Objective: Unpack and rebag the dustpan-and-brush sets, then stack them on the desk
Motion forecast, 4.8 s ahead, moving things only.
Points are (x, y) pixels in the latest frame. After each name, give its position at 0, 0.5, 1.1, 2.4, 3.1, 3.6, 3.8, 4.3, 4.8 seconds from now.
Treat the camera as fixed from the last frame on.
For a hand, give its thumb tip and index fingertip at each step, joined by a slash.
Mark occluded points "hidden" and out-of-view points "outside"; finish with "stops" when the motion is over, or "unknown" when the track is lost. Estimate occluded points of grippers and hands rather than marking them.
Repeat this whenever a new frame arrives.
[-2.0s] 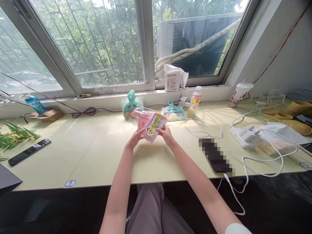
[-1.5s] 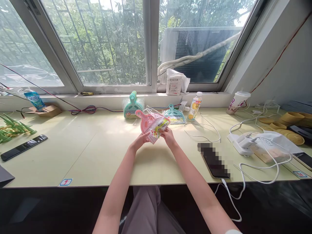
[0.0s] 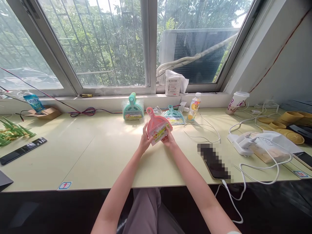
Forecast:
bagged pink dustpan-and-brush set: (158, 127) (153, 125) (158, 125) (152, 128) (149, 129) (152, 131) (155, 131) (157, 128) (174, 121)
left hand: (156, 136)/(147, 122) (149, 131)/(141, 121) (154, 134)/(152, 124) (149, 132)/(147, 126) (144, 133)/(145, 129) (149, 136)/(148, 129) (149, 134)/(150, 129) (149, 134)/(147, 129) (143, 132)/(143, 130)
right hand: (166, 127)/(163, 130) (156, 132)/(158, 129) (160, 131)/(162, 129) (156, 133)/(156, 133) (162, 128)/(162, 129) (162, 132)/(162, 126) (165, 132)/(164, 128) (167, 132)/(168, 129) (183, 127)/(184, 124)

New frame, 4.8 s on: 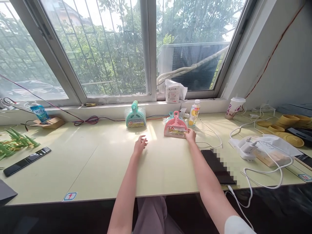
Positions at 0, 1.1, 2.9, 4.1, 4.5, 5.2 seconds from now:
teal dustpan: (136, 118) (136, 118) (142, 125) (153, 133) (153, 136) (150, 143)
small teal hand brush: (136, 119) (136, 119) (142, 123) (154, 131) (153, 135) (151, 142)
colorful paper label card: (136, 125) (136, 125) (143, 130) (158, 138) (158, 140) (156, 144)
clear plastic bag: (136, 117) (136, 117) (142, 122) (154, 131) (154, 136) (149, 142)
left hand: (146, 138)/(146, 137) (147, 139)/(148, 138) (137, 124)/(133, 123) (152, 140)/(148, 135) (141, 137)/(145, 139) unknown
right hand: (185, 133)/(186, 130) (185, 126)/(187, 123) (150, 141)/(149, 144) (162, 137)/(164, 135) (161, 139)/(163, 134) (159, 143)/(158, 136)

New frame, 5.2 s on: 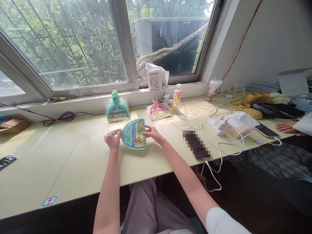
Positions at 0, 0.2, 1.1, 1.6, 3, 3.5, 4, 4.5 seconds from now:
teal dustpan: (133, 135) (134, 136) (137, 126) (132, 130) hidden (132, 139) (133, 140) (150, 140)
small teal hand brush: (134, 133) (134, 135) (137, 125) (134, 129) (155, 136) (158, 135) (157, 133) (149, 140)
colorful paper label card: (139, 134) (139, 136) (142, 128) (155, 121) (174, 124) stops
clear plastic bag: (125, 134) (126, 135) (106, 136) stops
right hand: (142, 133)/(141, 126) (142, 134)/(140, 127) (146, 128)/(147, 123) (156, 122)/(154, 125) (151, 128)/(154, 130) (154, 130)/(156, 129) (153, 128)/(155, 128) (142, 136)/(144, 135)

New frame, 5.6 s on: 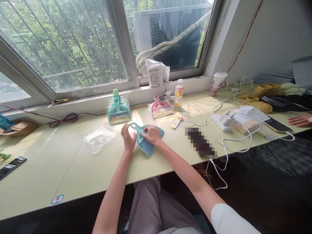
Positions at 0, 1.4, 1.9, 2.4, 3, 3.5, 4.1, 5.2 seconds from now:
teal dustpan: (148, 138) (135, 130) (142, 131) (141, 131) (137, 128) (139, 126) (137, 129) (138, 129)
small teal hand brush: (147, 138) (136, 130) (142, 130) (141, 130) (137, 126) (139, 125) (137, 127) (138, 128)
colorful paper label card: (176, 121) (165, 117) (143, 138) (143, 137) (140, 132) stops
clear plastic bag: (99, 138) (99, 138) (99, 138) (99, 138) (99, 138) (99, 138) (106, 140) (133, 114)
left hand: (135, 132)/(133, 125) (130, 131)/(129, 128) (136, 131)/(138, 128) (139, 135)/(138, 130) (134, 132)/(133, 127) (121, 131)/(115, 129) (118, 140)/(120, 137) (127, 133)/(129, 124)
right hand: (143, 133)/(145, 132) (169, 120)/(168, 115) (148, 134)/(146, 133) (148, 131)/(145, 131) (145, 127)/(153, 118) (145, 128)/(146, 127) (142, 129)/(144, 128) (141, 128)/(143, 129)

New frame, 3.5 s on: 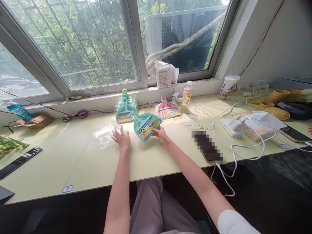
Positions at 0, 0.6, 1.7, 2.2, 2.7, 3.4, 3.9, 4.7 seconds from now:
clear plastic bag: (106, 136) (112, 138) (131, 121) (132, 113) (138, 112) (142, 112) (146, 114) (142, 117)
left hand: (128, 129)/(122, 126) (124, 138)/(126, 134) (133, 131)/(136, 122) (127, 123)/(120, 121) (134, 123)/(136, 122) (136, 123)/(141, 122) (141, 126)/(143, 126) (138, 125)/(140, 122)

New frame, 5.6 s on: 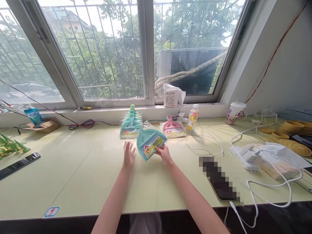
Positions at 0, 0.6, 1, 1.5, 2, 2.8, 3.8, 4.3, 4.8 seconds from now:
teal dustpan: (150, 142) (145, 147) (147, 144) (147, 143) (144, 147) (146, 142) (142, 148) (144, 146) (154, 139)
small teal hand brush: (150, 140) (145, 144) (148, 142) (148, 140) (144, 143) (146, 140) (142, 146) (144, 145) (154, 137)
colorful paper label card: (154, 148) (149, 154) (152, 150) (153, 146) (150, 149) (155, 144) (147, 154) (148, 151) (155, 144)
clear plastic bag: (148, 140) (143, 145) (146, 142) (146, 142) (143, 145) (145, 141) (141, 146) (144, 145) (153, 138)
left hand: (130, 142)/(133, 139) (145, 149)/(146, 149) (148, 151)/(150, 145) (146, 152)/(155, 144) (147, 151)/(152, 141) (151, 153)/(158, 144) (134, 144)/(145, 143) (142, 144)/(148, 140) (141, 142)/(149, 140)
right hand: (154, 146)/(156, 144) (149, 150)/(151, 147) (151, 148)/(153, 145) (151, 147)/(153, 144) (149, 151)/(150, 146) (151, 147)/(153, 145) (150, 151)/(148, 149) (150, 148)/(150, 148) (157, 144)/(157, 143)

